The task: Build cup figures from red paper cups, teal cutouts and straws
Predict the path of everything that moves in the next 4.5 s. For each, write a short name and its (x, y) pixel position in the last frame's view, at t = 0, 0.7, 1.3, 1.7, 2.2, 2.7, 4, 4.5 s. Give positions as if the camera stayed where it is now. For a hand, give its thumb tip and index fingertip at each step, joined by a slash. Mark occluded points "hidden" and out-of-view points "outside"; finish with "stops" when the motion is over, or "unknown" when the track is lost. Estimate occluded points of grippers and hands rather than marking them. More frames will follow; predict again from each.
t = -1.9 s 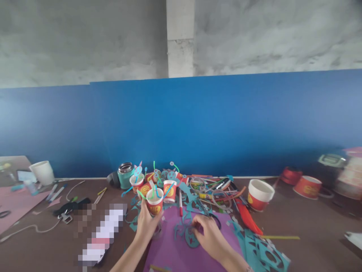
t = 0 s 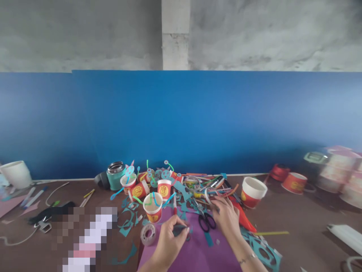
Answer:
round teal face cutout: (180, 230) (184, 232) (182, 233) (179, 227) (183, 232) (176, 226) (173, 227) (152, 226)
thin white tape roll: (207, 196) (191, 205) (191, 206) (189, 210) (193, 206) (191, 211) (192, 207) hidden
left hand: (187, 228)/(186, 231) (186, 236)/(188, 209) (186, 235)/(187, 211) (185, 232)/(188, 222) (187, 235)/(191, 214) (182, 222)/(184, 226) (179, 213)/(178, 216) (157, 213)/(157, 206)
right hand: (213, 206)/(210, 204) (195, 220)/(190, 218) (195, 221)/(189, 219) (194, 223)/(188, 221) (195, 220)/(190, 221) (193, 224)/(188, 228) (190, 211)/(188, 209) (173, 203)/(169, 207)

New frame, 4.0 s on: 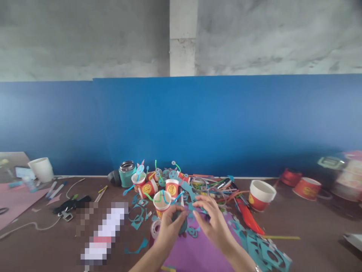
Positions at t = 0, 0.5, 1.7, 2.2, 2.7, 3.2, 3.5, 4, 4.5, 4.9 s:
red paper cup with green and blue straws: (162, 203) (162, 203) (168, 213) (173, 222) (178, 220) (183, 222) (184, 223) (187, 226) (185, 223) (179, 208)
round teal face cutout: (181, 223) (162, 221) (164, 212) (168, 216) (172, 215) (173, 215) (173, 213) (171, 211) (171, 212) (174, 210)
left hand: (187, 210)/(185, 214) (166, 209)/(166, 203) (166, 194)/(167, 195) (171, 199)/(172, 199) (177, 196)/(178, 198) (183, 196)/(183, 201) (184, 193)/(182, 203) (182, 192)/(181, 202) (184, 195)/(182, 201) (175, 190)/(179, 190)
right hand: (198, 210)/(195, 207) (182, 201)/(178, 204) (167, 189)/(166, 193) (176, 193)/(174, 196) (178, 194)/(176, 192) (183, 194)/(180, 195) (184, 193)/(178, 191) (182, 193)/(179, 187) (183, 190)/(183, 186) (181, 189)/(181, 195)

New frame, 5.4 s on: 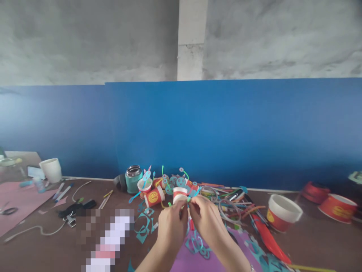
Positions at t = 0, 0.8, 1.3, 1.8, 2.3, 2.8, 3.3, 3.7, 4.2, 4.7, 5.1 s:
red paper cup with green and blue straws: (189, 222) (190, 221) (188, 216) (186, 206) (186, 236) (187, 236) (188, 238) (189, 237) (193, 241) (191, 246) (194, 244)
round teal face cutout: hidden hidden (179, 220) (180, 220) (188, 202) (187, 203) (187, 203) (187, 202) (188, 203) (189, 206) (190, 207)
left hand: (184, 207)/(189, 203) (184, 206)/(188, 204) (182, 199)/(183, 201) (180, 198)/(181, 202) (184, 211)/(185, 215) (186, 213)/(188, 214) (186, 209)/(185, 215) (189, 209)/(185, 214) (191, 207)/(187, 215) (192, 207)/(186, 215) (192, 208)/(189, 216)
right hand: (192, 203)/(193, 213) (192, 204)/(192, 213) (213, 191)/(210, 195) (187, 215)/(184, 216) (195, 200)/(194, 198) (194, 202)/(193, 199) (193, 202)/(192, 199) (192, 206)/(190, 203) (193, 207)/(188, 198) (193, 212)/(188, 202) (194, 213)/(189, 202)

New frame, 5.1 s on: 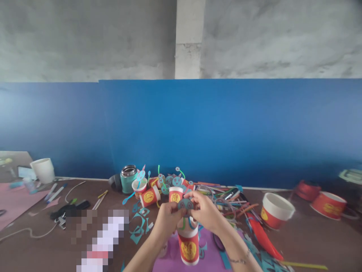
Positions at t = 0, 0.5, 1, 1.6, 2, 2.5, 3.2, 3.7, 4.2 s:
red paper cup with green and blue straws: (189, 244) (185, 244) (185, 245) (180, 242) (170, 235) (173, 227) (173, 230) (173, 230) (171, 225)
round teal face cutout: (185, 206) (184, 207) (183, 206) (181, 204) (170, 199) (168, 197) (167, 202) stops
left hand: (186, 208)/(184, 216) (184, 208)/(184, 214) (186, 208)/(185, 210) (182, 202)/(178, 212) (171, 198)/(166, 194) (170, 199)/(168, 188) outside outside/(203, 260) (185, 246)/(188, 224)
right hand: (189, 213)/(184, 201) (188, 213)/(183, 204) (188, 210)/(183, 200) (183, 210)/(180, 200) (199, 203)/(195, 201) (204, 250)/(197, 245) (206, 217)/(200, 213) (215, 236)/(207, 236) (201, 229)/(199, 230)

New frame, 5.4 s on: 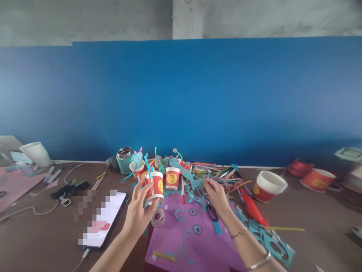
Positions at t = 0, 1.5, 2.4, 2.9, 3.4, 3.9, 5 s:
red paper cup with green and blue straws: (154, 187) (182, 196) stops
thin white tape roll: hidden hidden hidden hidden (216, 185) (204, 176) (201, 181)
small teal ear cutout: (193, 212) (198, 211) (193, 205) (199, 203) (206, 202) (198, 187) (195, 186)
left hand: (155, 197)/(154, 184) (172, 210)/(170, 191) (177, 196)/(173, 201) (195, 208)/(194, 190) (205, 205)/(208, 207) (195, 192)/(198, 188) (193, 190)/(195, 182)
right hand: (203, 181)/(201, 186) (200, 210)/(194, 208) (197, 204)/(184, 194) (192, 200)/(192, 200) (220, 190)/(218, 193) (207, 184)/(207, 188) (203, 191)/(203, 194)

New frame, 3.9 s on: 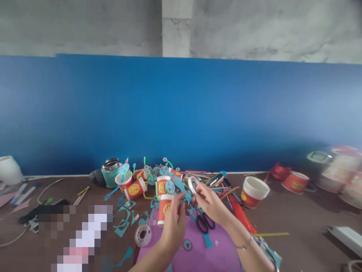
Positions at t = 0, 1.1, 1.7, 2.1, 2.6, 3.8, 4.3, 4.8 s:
thin white tape roll: (193, 185) (190, 191) (191, 194) (194, 196) (195, 194) (195, 192) (194, 193) (196, 195)
left hand: (184, 203)/(187, 199) (182, 201)/(184, 192) (183, 200)/(185, 203) (182, 199)/(183, 207) (178, 191)/(180, 193) (185, 198)/(185, 197) (184, 196)/(182, 198) (184, 199)/(185, 200)
right hand: (196, 194)/(196, 198) (192, 201)/(192, 205) (190, 201)/(190, 207) (189, 199)/(191, 206) (193, 194)/(191, 196) (190, 197)/(190, 187) (187, 197)/(187, 201) (189, 198)/(189, 201)

